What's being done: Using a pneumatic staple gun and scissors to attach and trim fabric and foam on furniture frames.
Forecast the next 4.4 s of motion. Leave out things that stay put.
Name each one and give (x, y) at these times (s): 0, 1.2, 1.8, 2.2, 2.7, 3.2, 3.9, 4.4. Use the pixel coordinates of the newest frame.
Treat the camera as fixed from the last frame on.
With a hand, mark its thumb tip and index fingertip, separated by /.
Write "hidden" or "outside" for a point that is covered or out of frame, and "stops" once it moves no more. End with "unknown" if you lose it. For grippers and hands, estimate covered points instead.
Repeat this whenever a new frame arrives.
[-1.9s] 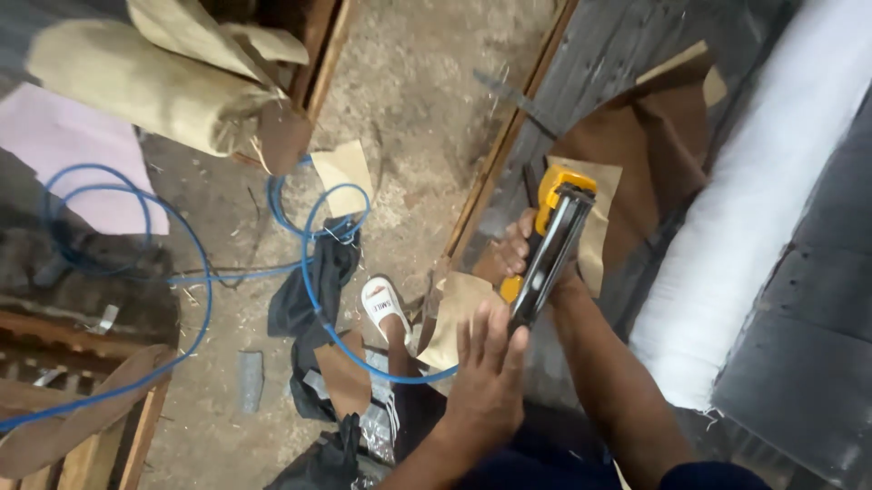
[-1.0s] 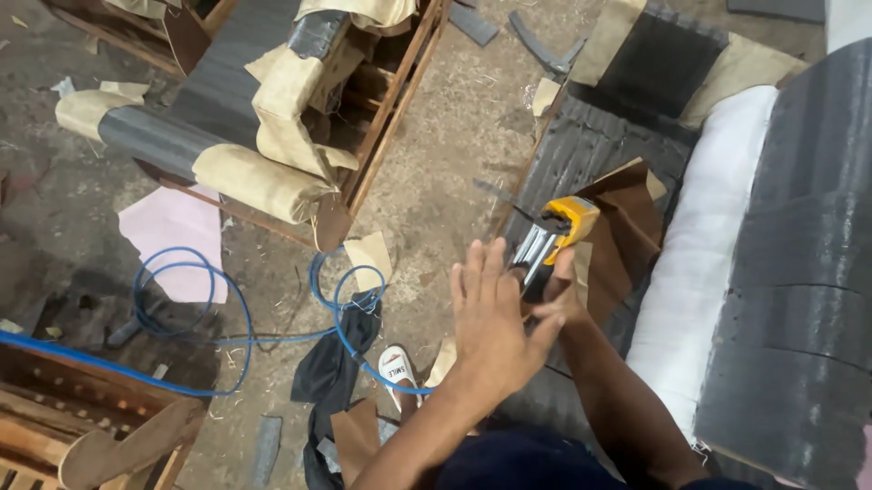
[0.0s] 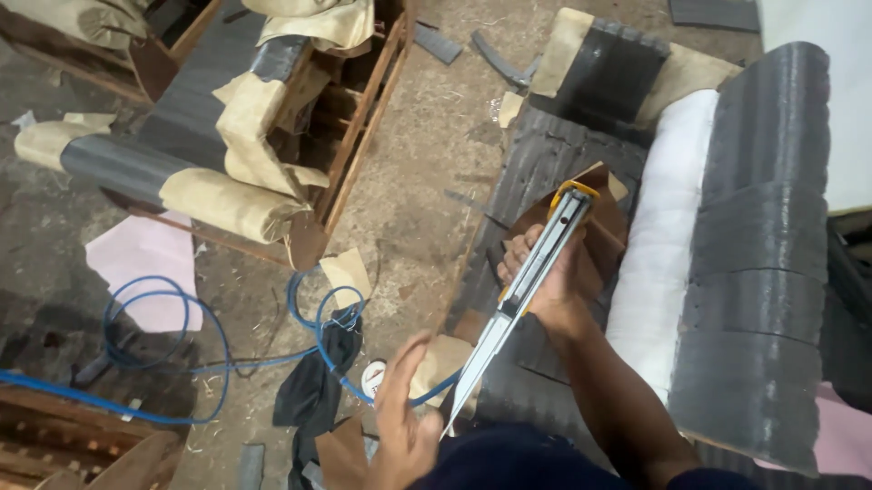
yellow pneumatic staple gun: (548, 248) (407, 227) (449, 251) (464, 238) (456, 232) (509, 262) (548, 187) (464, 302)
left hand: (440, 408)/(422, 346) (428, 242)/(435, 244) (467, 276)/(472, 270) (476, 263)/(476, 256) (466, 258)/(464, 261) (458, 286)/(464, 279) (321, 379)/(318, 375) (421, 341)/(434, 356)
right hand: (584, 235)/(536, 247) (523, 348)/(515, 313) (530, 339)/(523, 319) (536, 329)/(530, 304) (526, 297)/(535, 274) (533, 252)/(499, 249) (558, 181)/(558, 182) (469, 309)/(470, 303)

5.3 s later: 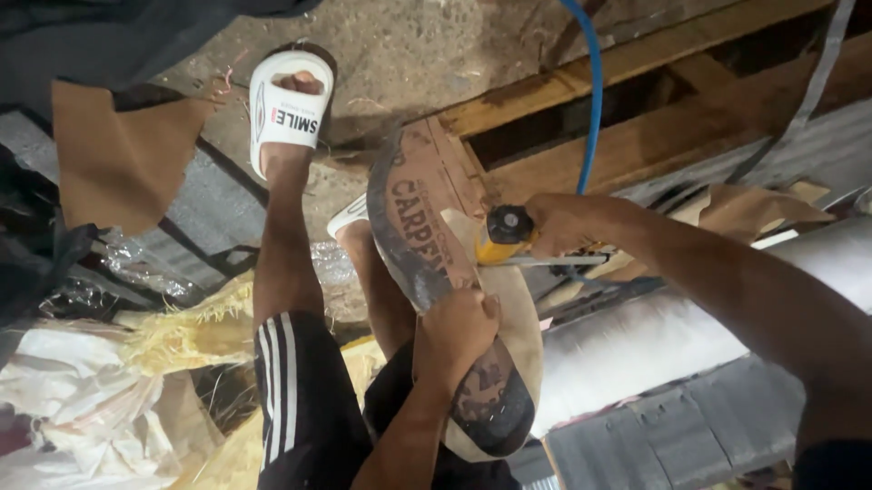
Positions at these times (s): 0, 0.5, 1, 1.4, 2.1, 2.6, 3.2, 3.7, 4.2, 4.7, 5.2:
yellow pneumatic staple gun: (515, 237) (530, 259) (546, 288) (544, 300) (612, 332) (585, 356) (590, 360) (594, 398) (573, 407) (609, 406) (600, 434)
tan fabric armrest strip: (511, 313) (516, 327) (515, 330) (512, 331) (511, 337) (506, 341) (506, 351) (504, 355) (497, 370) (503, 362) (505, 362)
left hand: (492, 295)/(483, 313) (496, 297)/(486, 310) (506, 341)/(496, 348) (502, 342)/(491, 349) (516, 356)/(510, 352) (498, 343)/(486, 340) (506, 412)/(510, 380) (498, 378)/(482, 374) (481, 377)/(471, 381) (478, 431)/(497, 387) (492, 414)/(479, 403)
right hand: (545, 254)/(541, 248) (554, 274)/(558, 274) (586, 312)/(574, 309) (578, 329)/(573, 317) (631, 366)/(603, 339) (611, 390)/(601, 378) (601, 386)/(590, 370) (608, 444)/(599, 416) (569, 428)/(565, 410) (622, 444)/(605, 412) (612, 483)/(579, 441)

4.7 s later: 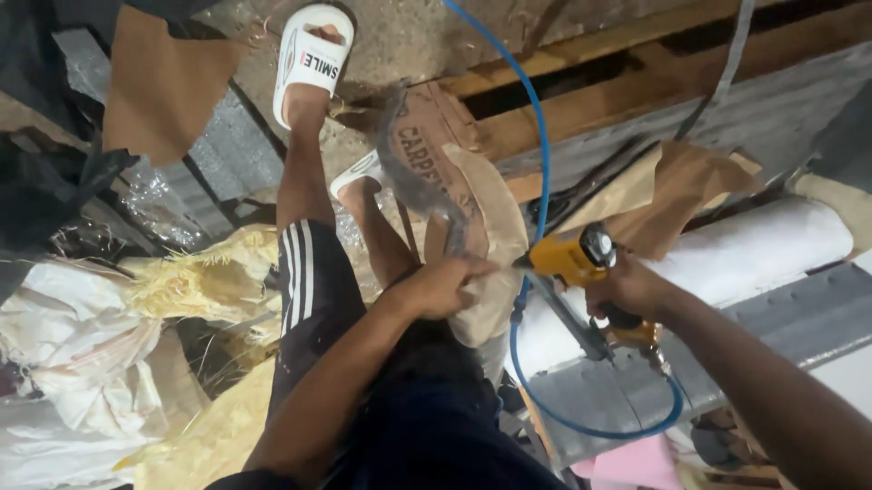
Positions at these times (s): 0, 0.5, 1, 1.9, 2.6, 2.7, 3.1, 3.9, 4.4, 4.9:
yellow pneumatic staple gun: (579, 269) (572, 276) (543, 279) (549, 258) (520, 266) (517, 264) (538, 247) (564, 212) (527, 252) (546, 233)
tan fabric armrest strip: (493, 259) (496, 256) (487, 257) (496, 274) (489, 286) (484, 286) (488, 276) (502, 264) (490, 278) (492, 270)
left hand: (474, 297)/(490, 266) (487, 279)/(475, 275) (480, 275)/(476, 262) (467, 290)/(461, 264) (503, 309)/(457, 261) (502, 308)/(457, 261) (469, 294)/(437, 261) (457, 278)/(464, 254) (457, 280)/(464, 254) (456, 281)/(459, 269)
right hand: (589, 295)/(576, 279) (581, 310)/(556, 288) (549, 304)/(554, 312) (565, 289)/(566, 275) (541, 290)/(540, 286) (535, 290)/(535, 288) (556, 287)/(543, 273) (561, 230)/(572, 219) (549, 282)/(550, 275) (554, 255)/(553, 230)

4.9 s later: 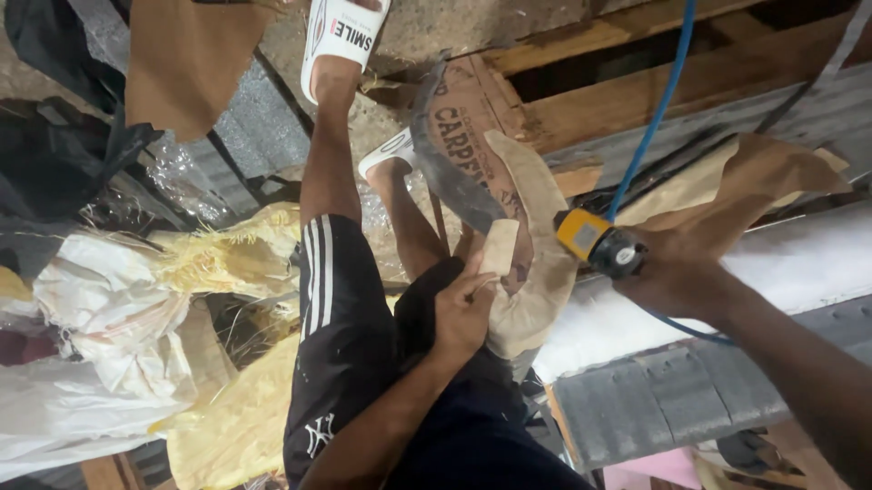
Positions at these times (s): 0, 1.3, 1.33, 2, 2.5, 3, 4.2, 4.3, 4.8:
yellow pneumatic staple gun: (602, 245) (559, 274) (559, 274) (547, 275) (590, 217) (621, 222) (549, 205) (550, 202) (548, 229)
tan fabric armrest strip: (534, 279) (523, 301) (523, 300) (520, 306) (534, 273) (537, 274) (533, 274) (535, 271) (530, 286)
left hand: (493, 289)/(497, 276) (489, 300)/(501, 287) (488, 300)/(501, 286) (488, 302)/(503, 281) (473, 258)/(484, 242) (485, 233)/(516, 241) (522, 246)/(522, 225) (501, 252)/(512, 229) (521, 269)/(491, 215)
right hand: (611, 273)/(610, 242) (580, 311)/(566, 288) (578, 309)/(561, 282) (551, 310)/(554, 286) (596, 262)/(596, 253) (627, 253)/(630, 218) (579, 236)/(574, 212) (579, 236)/(570, 224) (576, 263)/(580, 264)

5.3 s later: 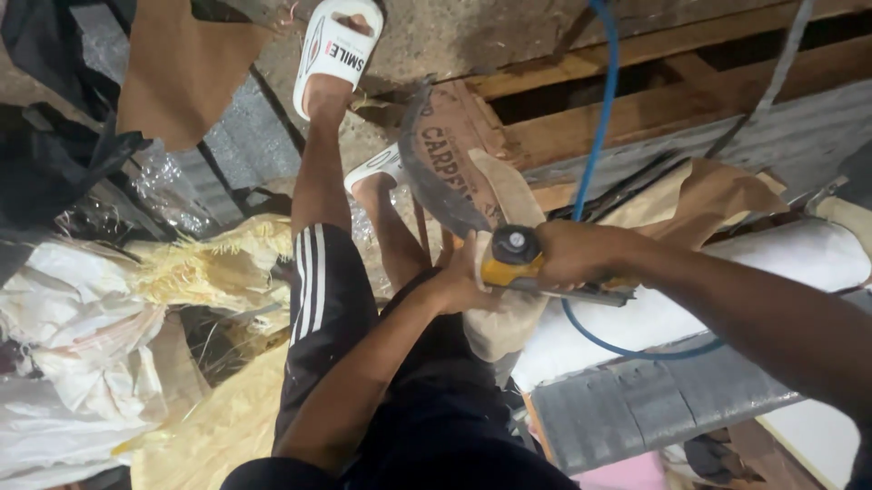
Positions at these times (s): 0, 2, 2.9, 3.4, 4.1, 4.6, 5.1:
yellow pneumatic staple gun: (520, 259) outside outside (656, 417) (591, 237) stops
large tan fabric piece with brown backing: (702, 201) (702, 201) (702, 201) (702, 201) (649, 214) (688, 312) (582, 402)
tan fabric armrest strip: (507, 306) (511, 272) stops
left hand: (504, 312)/(463, 235) (486, 218)/(506, 156) (443, 344)/(441, 317) (698, 423)/(721, 396) unknown
right hand: (549, 284)/(549, 283) outside outside/(533, 470) (633, 392)/(635, 378) (546, 237)/(542, 235) (637, 362)/(636, 343) (569, 424)/(572, 410)

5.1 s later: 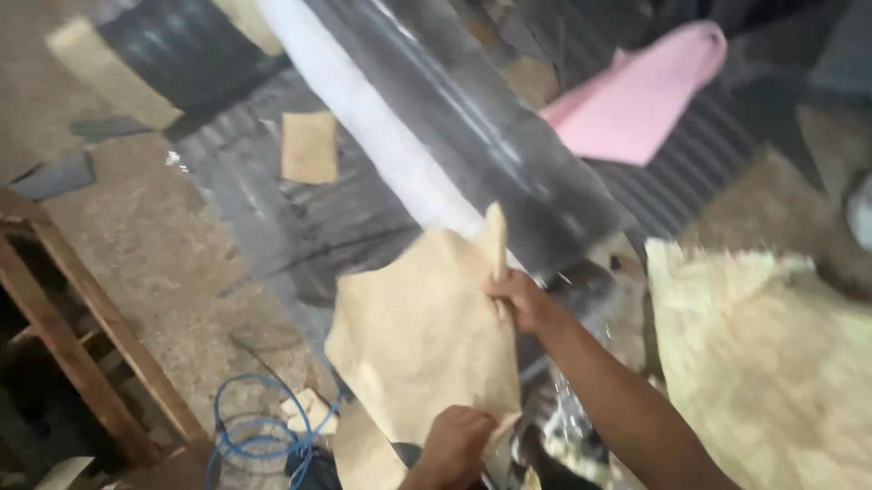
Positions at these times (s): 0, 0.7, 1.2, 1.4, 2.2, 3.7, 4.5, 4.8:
yellow pneumatic staple gun: (365, 314) (365, 314) (365, 314) (365, 314) (365, 314) (466, 415) (668, 435) (610, 375)
large tan fabric piece with brown backing: (429, 333) (512, 346) (523, 332) (509, 315) (506, 260) (506, 313) stops
left hand: (474, 436)/(481, 419) (508, 411)/(515, 389) (483, 277)/(482, 251) (458, 227)/(455, 222) (554, 351)/(556, 311) (485, 467)/(472, 430) (671, 307)/(677, 275) (640, 303)/(636, 287)
right hand: (501, 276)/(486, 278) (604, 324)/(597, 338) (603, 333)/(601, 335) (598, 327)/(599, 338) (581, 311)/(606, 286) (561, 406)/(581, 394) (682, 415)/(680, 416) (620, 370)/(617, 369)

